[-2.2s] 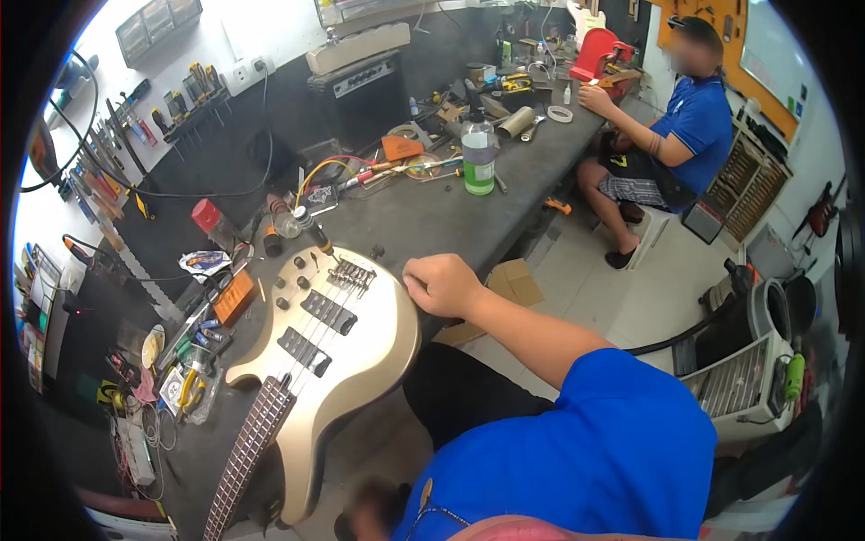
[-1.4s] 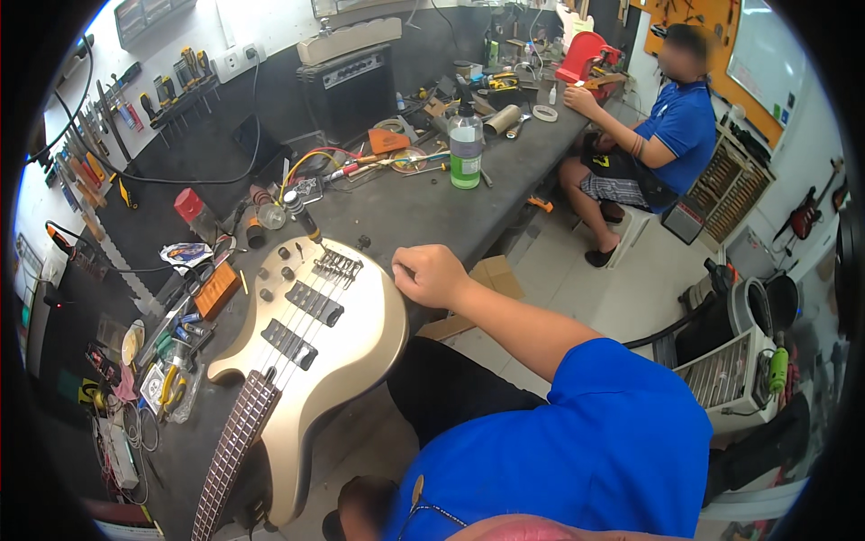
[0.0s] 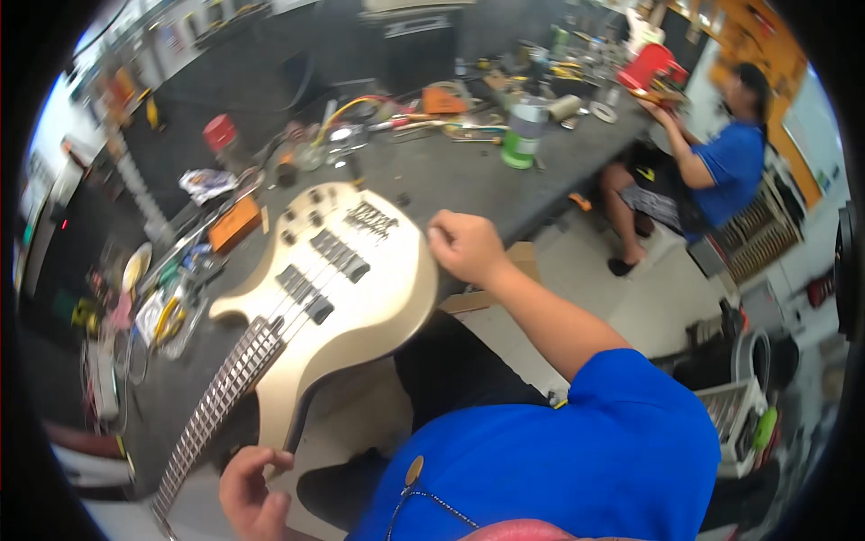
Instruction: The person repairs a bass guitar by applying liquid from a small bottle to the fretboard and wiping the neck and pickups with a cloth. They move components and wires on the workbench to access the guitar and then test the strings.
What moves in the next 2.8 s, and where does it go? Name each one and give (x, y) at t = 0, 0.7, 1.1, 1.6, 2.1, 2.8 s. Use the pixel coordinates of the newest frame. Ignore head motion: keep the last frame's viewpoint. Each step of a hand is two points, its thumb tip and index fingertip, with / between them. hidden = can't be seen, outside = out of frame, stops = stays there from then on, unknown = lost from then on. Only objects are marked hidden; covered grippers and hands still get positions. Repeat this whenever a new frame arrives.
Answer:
left hand: (287, 494)/(268, 450) (347, 488)/(341, 445) (341, 490)/(336, 449) (330, 466)/(325, 440) (209, 463)/(183, 424) (244, 374)/(228, 341)
right hand: (432, 234)/(436, 231) (626, 146)/(561, 115) (628, 146)/(564, 114) (532, 142)/(522, 141) (465, 191)/(466, 196) (490, 174)/(486, 182)

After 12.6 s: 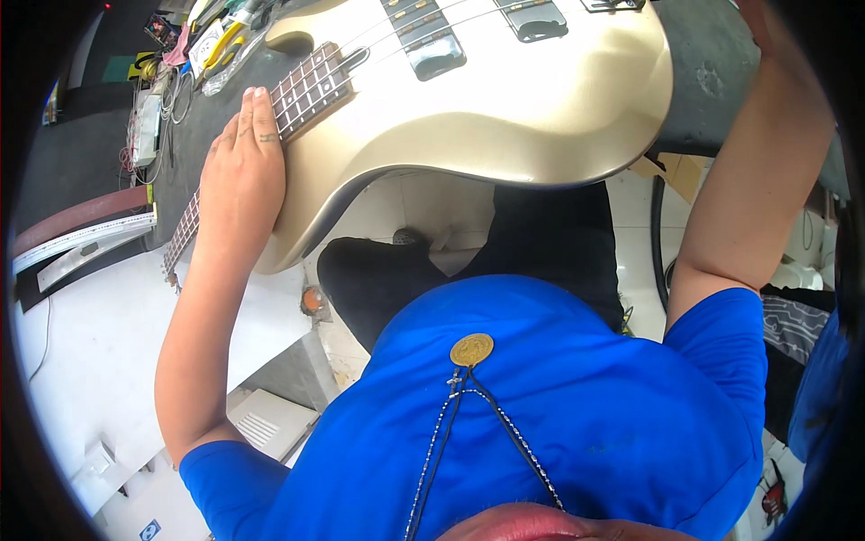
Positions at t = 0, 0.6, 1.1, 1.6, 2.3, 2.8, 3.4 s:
left hand: (258, 134)/(259, 87) (258, 136)/(257, 90) (266, 143)/(263, 94) (279, 138)/(270, 90) (263, 142)/(259, 94) stops

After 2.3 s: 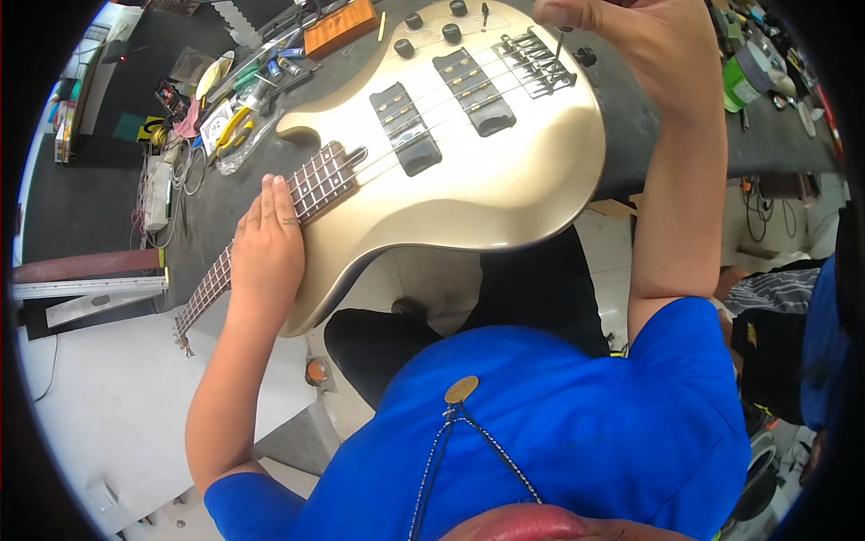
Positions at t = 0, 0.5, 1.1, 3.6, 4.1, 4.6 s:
left hand: (279, 219)/(275, 177) (280, 219)/(275, 177) (279, 219)/(275, 177) (270, 221)/(268, 177) (268, 250)/(234, 198) (230, 320)/(200, 300)

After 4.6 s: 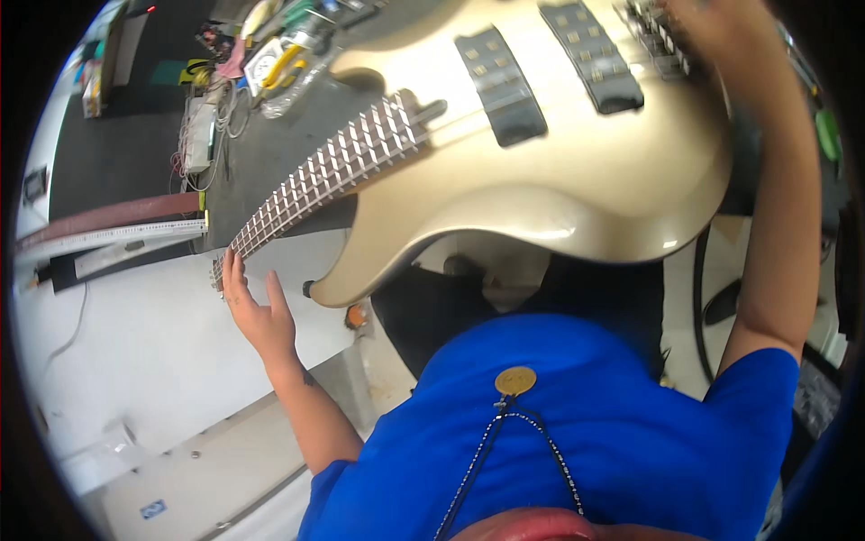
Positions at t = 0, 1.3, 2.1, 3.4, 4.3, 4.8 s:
blue smartphone: (216, 39) (216, 39) (211, 37) (148, 81) (153, 117) (159, 112)
left hand: (266, 276)/(234, 255) (199, 155)/(189, 142) (217, 36)/(202, 57) (164, 59)/(164, 66) (138, 109)/(154, 104) (146, 105)/(159, 99)

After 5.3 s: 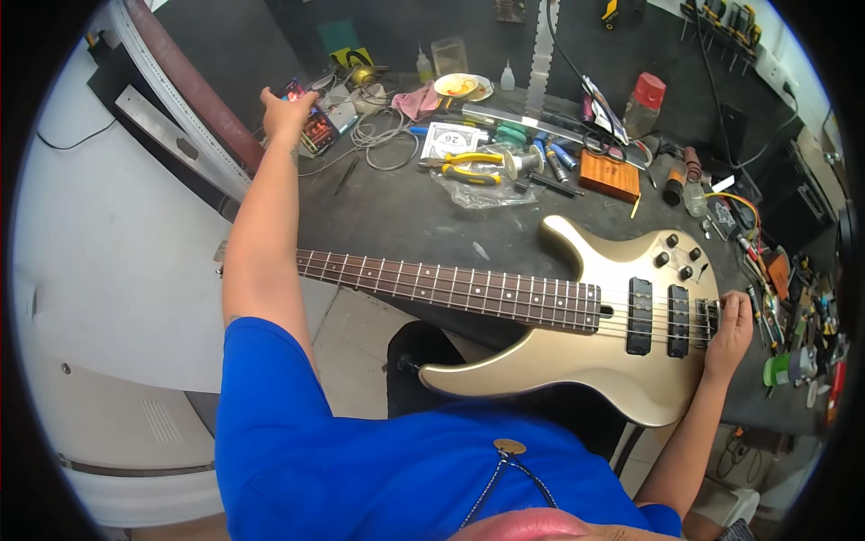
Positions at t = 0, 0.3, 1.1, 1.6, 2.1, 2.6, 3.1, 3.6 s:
blue smartphone: (309, 122) (292, 106) (327, 123) (308, 125) (297, 130) (323, 126) stops
left hand: (311, 93)/(272, 95) (306, 101)/(264, 102) (289, 132)/(320, 89) (294, 99)/(304, 91) (264, 134)/(306, 92) (314, 159)/(340, 103) (346, 305)/(348, 261) (303, 285)/(273, 264)
right hand: (732, 293)/(721, 301) (733, 294)/(722, 301) (734, 295)/(722, 306) (734, 296)/(722, 306) (731, 294)/(722, 304) (735, 288)/(725, 292) (739, 291)/(730, 296) (754, 291)/(742, 297)

